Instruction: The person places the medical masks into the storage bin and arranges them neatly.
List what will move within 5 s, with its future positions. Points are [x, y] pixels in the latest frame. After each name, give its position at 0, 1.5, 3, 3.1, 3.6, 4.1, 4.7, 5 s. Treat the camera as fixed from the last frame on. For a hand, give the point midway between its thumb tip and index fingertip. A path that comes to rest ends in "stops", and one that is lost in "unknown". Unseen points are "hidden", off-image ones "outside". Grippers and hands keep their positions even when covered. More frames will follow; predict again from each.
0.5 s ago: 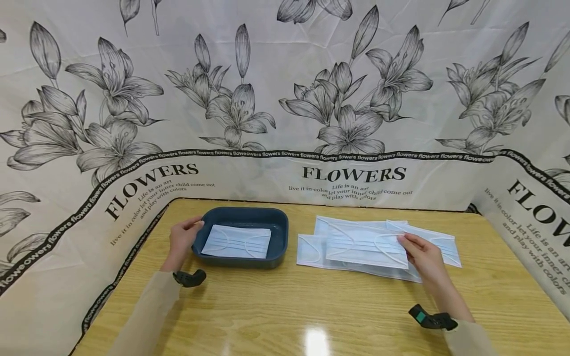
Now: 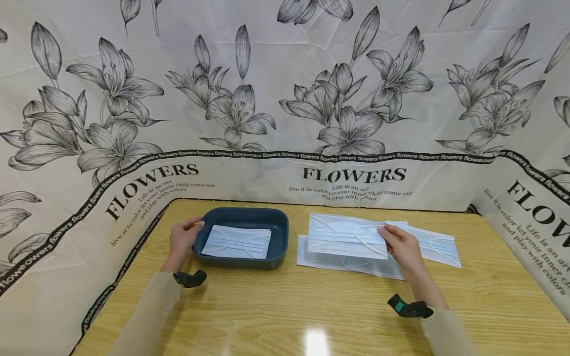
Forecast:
light blue medical mask: [347, 236] [289, 232] [246, 234] [245, 233] [242, 229] [241, 231] [235, 238] [235, 239]
right hand: [386, 224] [329, 217] [285, 217] [284, 216] [280, 212] [276, 214] [269, 221] [269, 224]

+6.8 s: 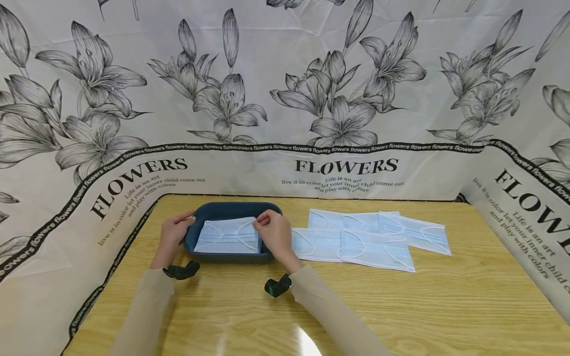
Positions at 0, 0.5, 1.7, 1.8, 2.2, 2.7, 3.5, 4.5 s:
right hand: [264, 221] [264, 220] [262, 231] [263, 232] [273, 237] [290, 241] [349, 242] [418, 239]

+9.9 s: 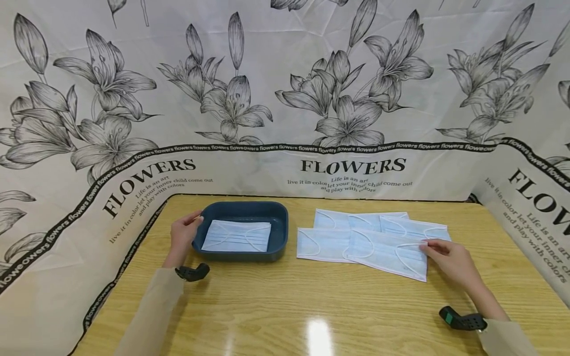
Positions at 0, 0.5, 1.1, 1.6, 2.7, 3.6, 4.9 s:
light blue medical mask: [387, 254] [387, 250] [387, 244] [389, 239] [372, 230] [346, 221] [302, 218]
right hand: [427, 245] [427, 239] [429, 233] [434, 228] [417, 221] [389, 212] [346, 210]

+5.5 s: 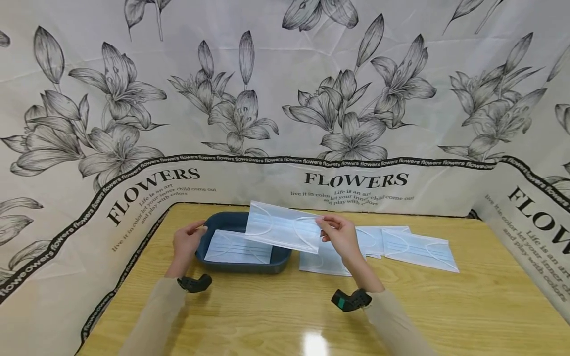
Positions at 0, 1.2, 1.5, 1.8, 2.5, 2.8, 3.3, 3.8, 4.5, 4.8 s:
light blue medical mask: [284, 227] [244, 239] [240, 241] stops
right hand: [326, 218] [280, 223] [275, 224] [270, 226] [271, 233] [273, 233] [273, 227] [278, 231] [308, 229] [323, 229]

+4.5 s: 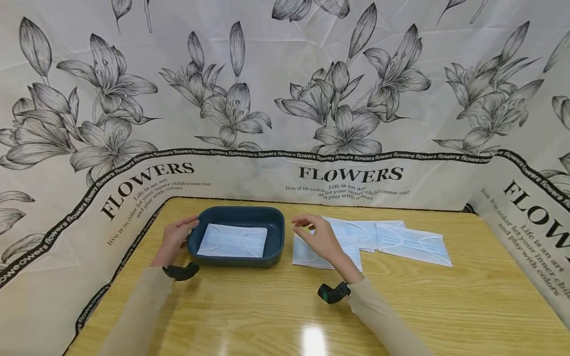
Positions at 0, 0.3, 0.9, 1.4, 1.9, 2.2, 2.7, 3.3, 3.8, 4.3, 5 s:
light blue medical mask: [322, 255] [322, 255] [322, 255] [322, 255] [322, 255] [322, 255] [322, 255] [325, 252] [325, 248] [329, 241] [332, 226]
right hand: [301, 224] [316, 224] [340, 229] [357, 233] [363, 234] [359, 236] [358, 239] [360, 236] [363, 235] [368, 228] [377, 216]

